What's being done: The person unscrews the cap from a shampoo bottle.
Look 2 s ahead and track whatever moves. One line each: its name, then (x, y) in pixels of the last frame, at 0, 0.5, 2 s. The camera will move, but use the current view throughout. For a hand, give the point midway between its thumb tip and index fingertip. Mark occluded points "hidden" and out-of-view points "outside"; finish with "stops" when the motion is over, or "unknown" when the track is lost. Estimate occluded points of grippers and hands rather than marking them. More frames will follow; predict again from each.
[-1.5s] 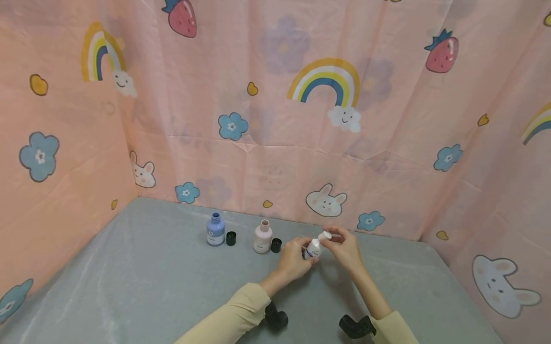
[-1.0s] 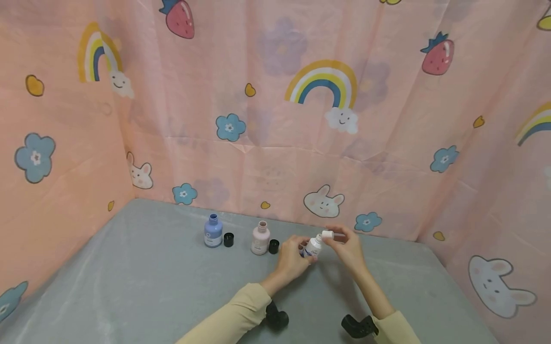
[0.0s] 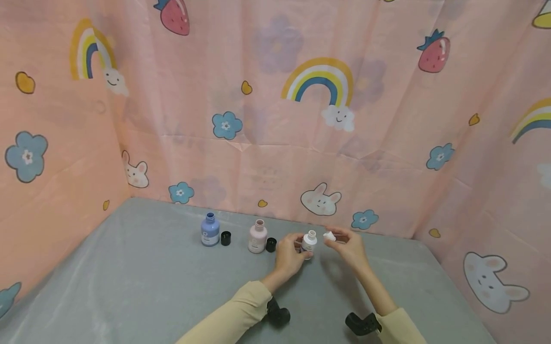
white bottle cap: (330, 237) (328, 240) (322, 253)
left hand: (316, 243) (315, 242) (282, 245)
right hand: (333, 232) (332, 236) (327, 252)

